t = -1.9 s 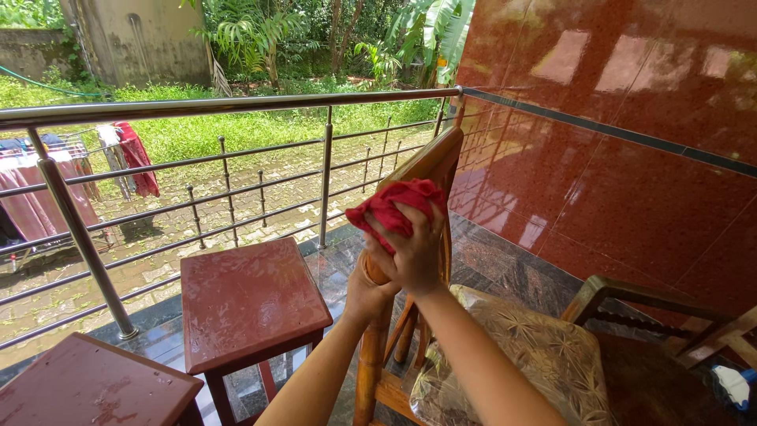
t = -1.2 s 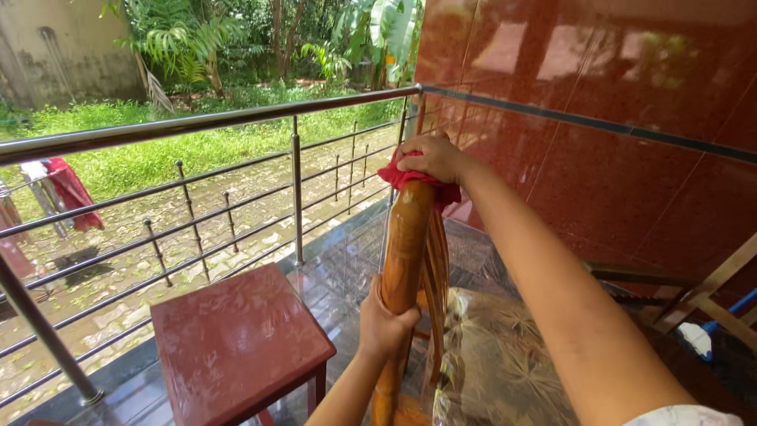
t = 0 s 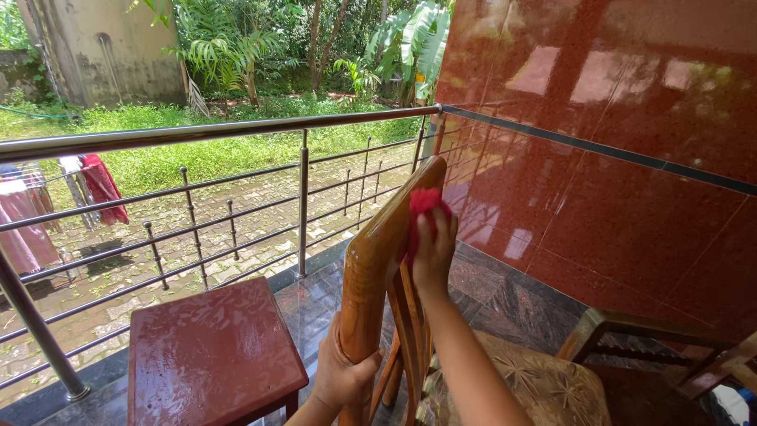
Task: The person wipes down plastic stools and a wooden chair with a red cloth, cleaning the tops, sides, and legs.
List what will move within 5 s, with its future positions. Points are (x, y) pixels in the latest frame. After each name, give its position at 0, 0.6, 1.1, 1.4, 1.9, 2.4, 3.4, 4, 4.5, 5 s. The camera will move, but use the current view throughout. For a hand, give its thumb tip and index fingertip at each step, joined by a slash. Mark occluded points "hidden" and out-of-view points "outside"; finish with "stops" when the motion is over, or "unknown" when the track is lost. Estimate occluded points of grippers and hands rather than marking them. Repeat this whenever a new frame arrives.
red cloth: (425, 209) (410, 181) (403, 167) (410, 167) (445, 174) (424, 205) (363, 283) (342, 264) (421, 241) (367, 229)
wooden chair with slatted back and patterned seat: (420, 337) (422, 327) (422, 319) (420, 314) (424, 322) (421, 341) (411, 383) (409, 386) (416, 372) (419, 356)
left hand: (378, 353)/(362, 321) (374, 352)/(356, 307) (370, 354)/(351, 308) (367, 361)/(344, 312) (367, 360)/(349, 310) (386, 358)/(371, 328) (387, 372)/(368, 336) (388, 376)/(372, 335) (387, 371)/(369, 336) (383, 370)/(364, 331)
right hand: (423, 221)/(427, 206) (409, 198)/(411, 190) (405, 176)/(405, 170) (406, 160)/(406, 157) (443, 173)/(448, 170) (424, 217)/(431, 200) (336, 297)/(350, 282) (338, 274)/(352, 255) (413, 266)/(427, 236) (367, 233)/(366, 212)

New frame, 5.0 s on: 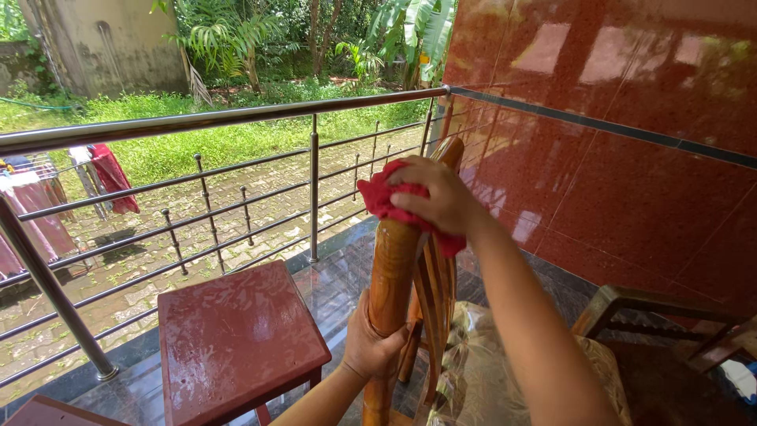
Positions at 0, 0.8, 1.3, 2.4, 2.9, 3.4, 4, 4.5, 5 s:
red cloth: (394, 198) (403, 208) (431, 228) (450, 161) (460, 171) (459, 135) (405, 201) (402, 350) (401, 333)
wooden chair with slatted back and patterned seat: (440, 314) (438, 311) (444, 317) (441, 292) (436, 294) (447, 309) (441, 338) (444, 345) (444, 345)
left hand: (408, 325)/(389, 292) (407, 327)/(388, 295) (409, 329)/(394, 295) (410, 319)/(391, 272) (410, 320)/(390, 277) (417, 319)/(398, 286) (410, 327)/(393, 291) (345, 345)/(357, 322) (345, 307)/(364, 295)
right hand: (395, 200)/(392, 182) (381, 199)/(382, 197) (417, 263)/(428, 231) (451, 169)/(454, 157) (473, 143)/(463, 141) (402, 205)/(415, 208) (362, 230)/(367, 207) (382, 376)/(379, 368) (370, 370)/(374, 345)

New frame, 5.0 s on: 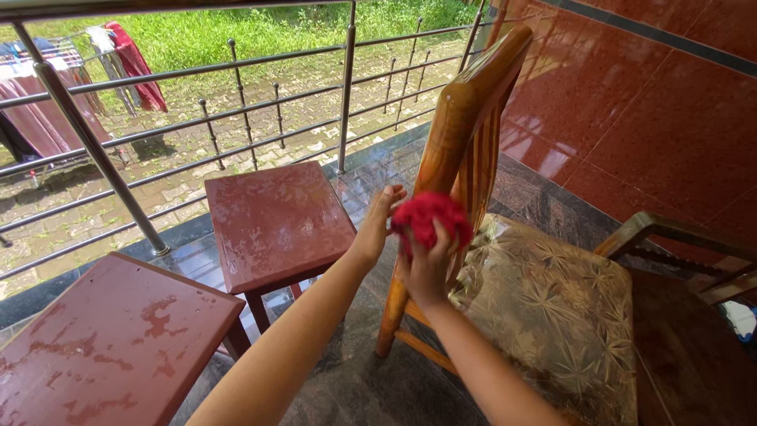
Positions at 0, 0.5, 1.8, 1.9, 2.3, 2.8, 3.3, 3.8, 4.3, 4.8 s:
red cloth: (431, 219) (475, 153) (420, 265) (416, 282) (418, 199) (398, 245) (447, 119) (450, 180) (414, 238) (426, 226)
wooden chair with slatted back and patterned seat: (467, 237) (467, 237) (467, 237) (467, 237) (467, 237) (467, 237) (467, 237) (459, 220) (461, 229) (467, 213)
left hand: (384, 191)/(397, 188) (381, 193)/(396, 190) (363, 240)/(379, 244) (366, 248)/(378, 254) (360, 230)/(372, 231) (352, 236)/(366, 249) (372, 183)/(389, 179) (396, 152)/(399, 141) (445, 163)/(409, 139) (444, 160)/(413, 145)
right hand: (401, 249)/(407, 227) (460, 165)/(478, 141) (399, 283)/(410, 263) (404, 307)/(396, 293) (392, 218)/(389, 205) (389, 264)/(391, 255) (391, 146)/(398, 125) (440, 189)/(452, 167) (422, 206)/(403, 200) (422, 236)/(429, 219)

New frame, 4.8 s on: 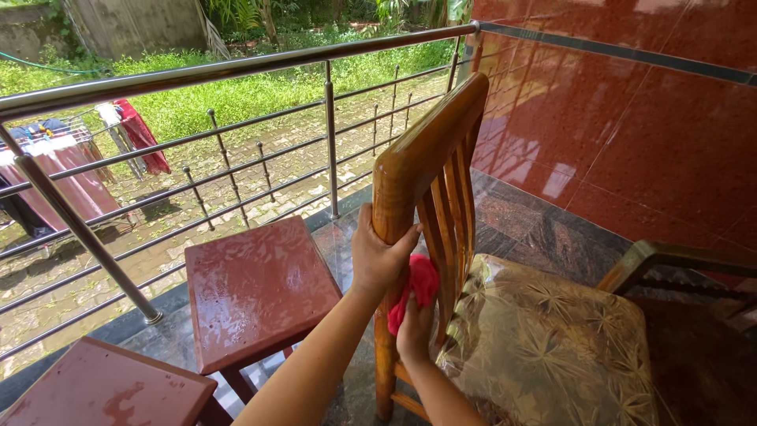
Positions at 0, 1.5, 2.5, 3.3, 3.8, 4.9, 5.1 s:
red cloth: (416, 284) (444, 225) (446, 190) (450, 230) (452, 273) (453, 285) (444, 201)
wooden chair with slatted back and patterned seat: (455, 272) (449, 278) (452, 282) (455, 293) (458, 290) (455, 285) (450, 290)
left hand: (420, 225)/(387, 209) (421, 234)/(389, 219) (424, 238)/(391, 217) (429, 242)/(393, 225) stops
right hand: (412, 296)/(420, 276) (419, 231)/(450, 218) (416, 189)/(450, 176) (422, 241)/(452, 206) (436, 282)/(457, 253) (433, 286)/(456, 263) (431, 209)/(444, 184)

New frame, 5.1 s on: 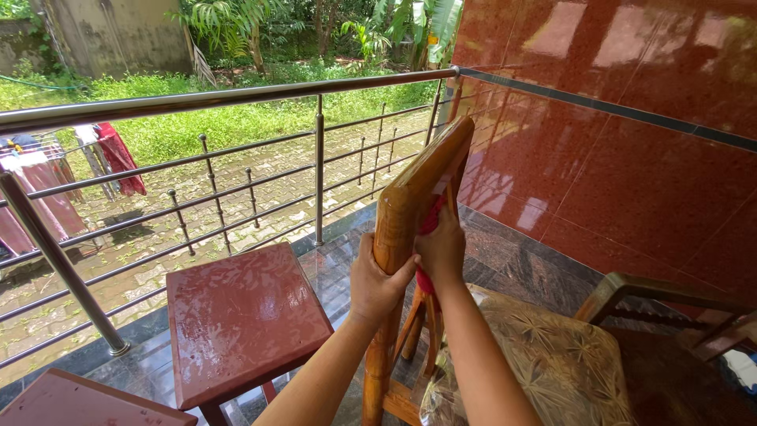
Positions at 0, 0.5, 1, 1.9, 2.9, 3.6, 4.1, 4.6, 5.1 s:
red cloth: (432, 221) (433, 225) (436, 253) (432, 226) (439, 314) (442, 347) (443, 199) (442, 233) (443, 192)
right hand: (420, 228)/(431, 206) (414, 228)/(433, 197) (414, 260)/(435, 233) (422, 231)/(436, 219) (424, 311)/(443, 288) (436, 339)/(452, 319) (432, 205)/(439, 191) (427, 205)/(430, 193) (427, 190)/(437, 186)

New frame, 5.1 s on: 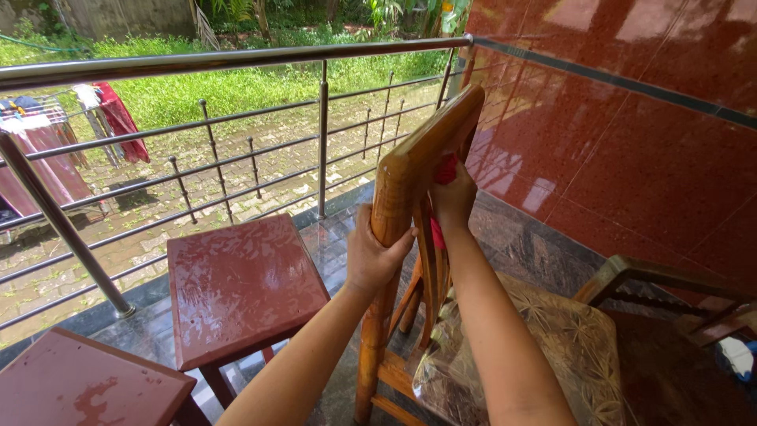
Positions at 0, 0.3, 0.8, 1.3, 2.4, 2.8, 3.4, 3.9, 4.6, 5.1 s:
red cloth: (445, 173) (447, 175) (446, 211) (445, 179) (440, 315) (435, 316) (453, 191) (443, 165) (442, 167) (449, 265)
left hand: (416, 235)/(385, 217) (416, 234)/(385, 217) (415, 237)/(385, 218) (415, 238)/(384, 223) (418, 241)/(385, 223) (416, 247)/(386, 224) (402, 242)/(385, 206) (387, 231)/(375, 200) stops
right hand: (428, 171)/(439, 167) (436, 176)/(443, 166) (431, 193)/(434, 174) (430, 175)/(440, 167) (434, 301)/(444, 279) (432, 305)/(446, 287) (450, 184)/(458, 163) (425, 168)/(455, 151) (425, 168)/(445, 156) (441, 252)/(453, 235)

